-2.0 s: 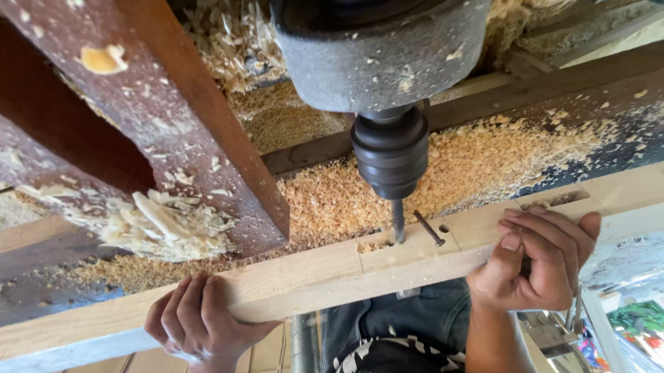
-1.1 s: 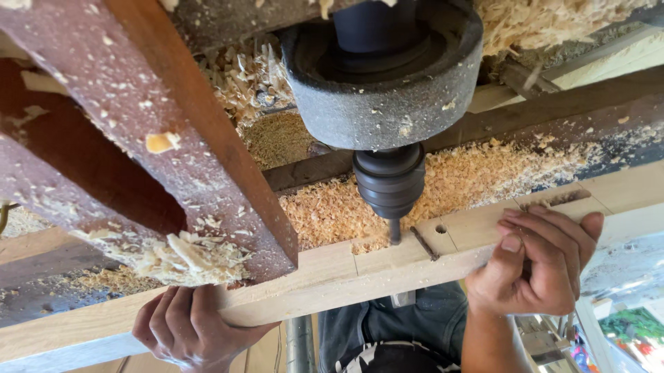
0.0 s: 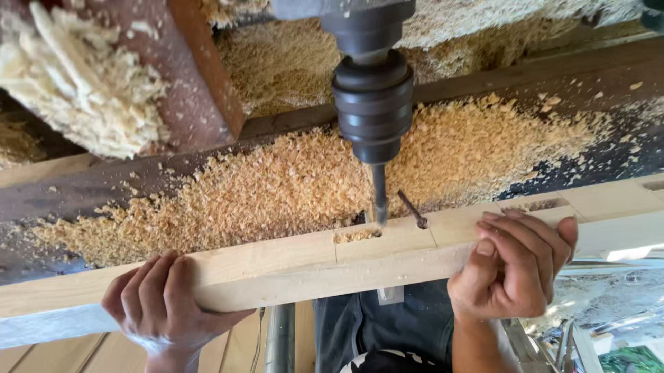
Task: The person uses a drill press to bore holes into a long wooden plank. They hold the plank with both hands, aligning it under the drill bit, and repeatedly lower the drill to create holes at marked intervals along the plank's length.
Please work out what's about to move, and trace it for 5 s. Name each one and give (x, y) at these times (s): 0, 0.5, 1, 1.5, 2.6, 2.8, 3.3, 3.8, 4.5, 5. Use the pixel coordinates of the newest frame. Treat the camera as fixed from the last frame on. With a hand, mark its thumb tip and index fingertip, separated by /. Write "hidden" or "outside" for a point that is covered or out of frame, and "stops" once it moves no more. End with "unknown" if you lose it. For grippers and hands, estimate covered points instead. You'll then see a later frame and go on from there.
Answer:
long pale wooden plank: (337, 263) (333, 255) (336, 250) (336, 244) (329, 256) (329, 254) (326, 258) (324, 250) (321, 242) (319, 256)
left hand: (259, 286)/(186, 260) (258, 277)/(180, 255) (257, 283)/(177, 252) (252, 273)/(167, 242) (248, 281)/(176, 256) (242, 282)/(171, 254) (245, 285)/(168, 256) (244, 278)/(162, 251) (234, 276)/(154, 238) (235, 283)/(164, 254)
right hand: (494, 231)/(482, 227) (501, 222)/(487, 219) (510, 213)/(494, 209) (527, 195)/(509, 191) (484, 230)/(473, 222) (487, 230)/(474, 222) (494, 227)/(481, 217) (495, 213)/(485, 205) (500, 207)/(490, 200) (493, 241)/(493, 217)

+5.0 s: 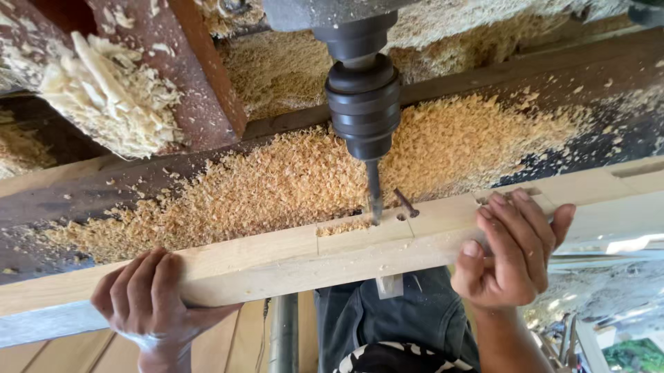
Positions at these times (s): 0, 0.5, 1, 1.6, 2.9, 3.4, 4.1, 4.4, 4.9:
long pale wooden plank: (319, 257) (315, 253) (315, 254) (313, 253) (315, 265) (304, 253) stops
left hand: (241, 286)/(175, 260) (242, 281)/(173, 258) (242, 284)/(172, 259) (240, 265)/(166, 260) (244, 289)/(179, 269) (231, 273)/(166, 255) (237, 284)/(165, 257) (242, 281)/(168, 258) (236, 283)/(163, 259)
right hand: (478, 237)/(479, 215) (498, 230)/(476, 216) (502, 225)/(478, 214) (503, 219)/(485, 207) (486, 238)/(472, 225) (476, 228)/(462, 216) (483, 221)/(467, 212) (485, 220)/(469, 211) (485, 214)/(472, 206)

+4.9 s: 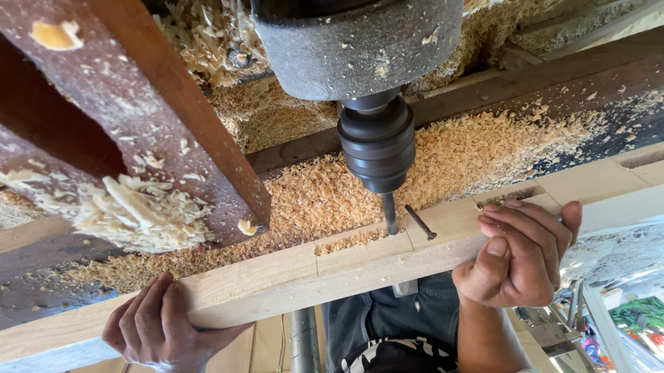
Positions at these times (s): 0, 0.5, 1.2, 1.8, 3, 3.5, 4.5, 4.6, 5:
long pale wooden plank: (319, 276) (314, 271) (308, 268) (319, 269) (328, 270) (323, 265) (332, 265) (332, 262) (341, 261)
left hand: (253, 305)/(179, 289) (250, 299)/(178, 283) (241, 304)/(168, 285) (255, 294)/(181, 280) (258, 295)/(188, 279) (253, 291)/(178, 277) (262, 295)/(189, 282) (262, 293)/(189, 277) (270, 290)/(199, 274)
right hand: (500, 238)/(485, 223) (499, 232)/(484, 218) (495, 230)/(480, 216) (494, 238)/(479, 223) (503, 238)/(486, 225) (516, 223)/(497, 209) (515, 222)/(498, 210) (518, 220)/(500, 209) (522, 227)/(504, 214)

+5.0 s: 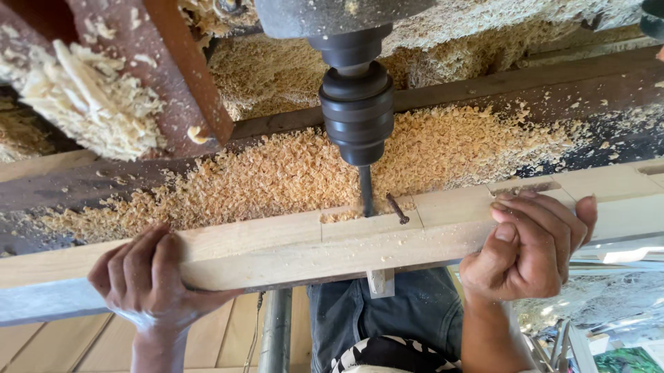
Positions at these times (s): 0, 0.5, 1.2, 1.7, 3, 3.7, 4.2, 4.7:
long pale wooden plank: (322, 245) (324, 244) (333, 252) (331, 248) (337, 241) (340, 247) (334, 239) (341, 241)
left hand: (247, 271)/(175, 246) (246, 270)/(175, 246) (254, 272)/(187, 248) (250, 271)/(180, 246) (254, 262)/(184, 242) (262, 269)/(194, 250) (255, 268)/(185, 244) (263, 270)/(191, 243)
right hand: (511, 221)/(495, 209) (514, 221)/(497, 210) (515, 233)/(500, 219) (516, 224)/(499, 213) (529, 213)/(510, 203) (514, 223)/(503, 216) (525, 210)/(509, 201) (526, 219)/(510, 212)

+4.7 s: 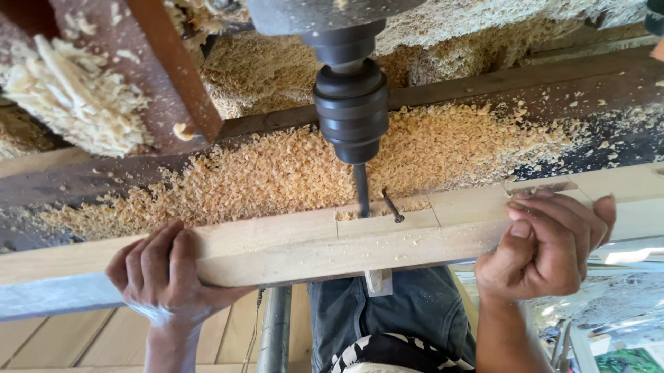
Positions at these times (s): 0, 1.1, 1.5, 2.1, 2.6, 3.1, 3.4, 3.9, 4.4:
long pale wooden plank: (338, 240) (345, 244) (344, 235) (349, 238) (357, 234) (359, 240) (365, 246) (362, 232) (365, 231)
left hand: (260, 268)/(189, 240) (266, 270)/(196, 244) (263, 265)/(193, 236) (270, 266)/(198, 237) (279, 260)/(206, 231) (284, 269)/(212, 236) (288, 274)/(219, 250) (280, 260)/(208, 230) (280, 260)/(210, 228)
right hand: (526, 220)/(511, 213) (524, 224)/(509, 215) (542, 209)/(523, 203) (540, 211)/(525, 204) (550, 205)/(533, 201) (542, 218)/(526, 213) (541, 226)/(527, 220) (554, 204)/(541, 200) (565, 209)/(548, 198)

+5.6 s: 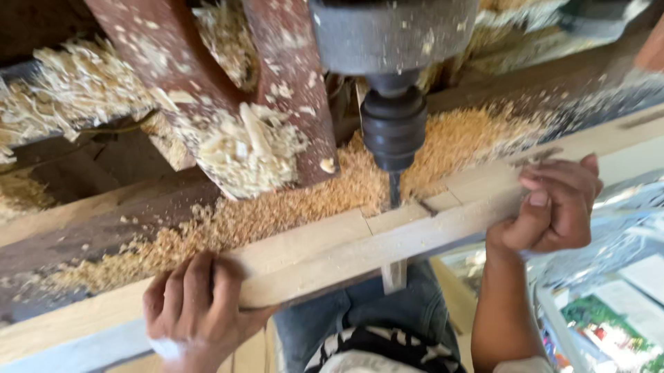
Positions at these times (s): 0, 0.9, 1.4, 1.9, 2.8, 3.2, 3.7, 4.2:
long pale wooden plank: (371, 238) (386, 223) (360, 236) (340, 240) (364, 229) (334, 227) (340, 233) (409, 202)
left hand: (284, 286)/(221, 262) (311, 276)/(240, 256) (282, 289)/(208, 267) (252, 293)/(182, 273) (289, 280)/(218, 255) (249, 291)/(177, 270) (266, 282)/(191, 268) (314, 252)/(259, 231)
right hand: (539, 191)/(524, 183) (555, 165)/(531, 164) (529, 179)/(506, 173) (507, 183)/(487, 180) (533, 175)/(511, 173) (504, 179)/(486, 175) (511, 173)/(492, 172) (574, 151)/(552, 153)

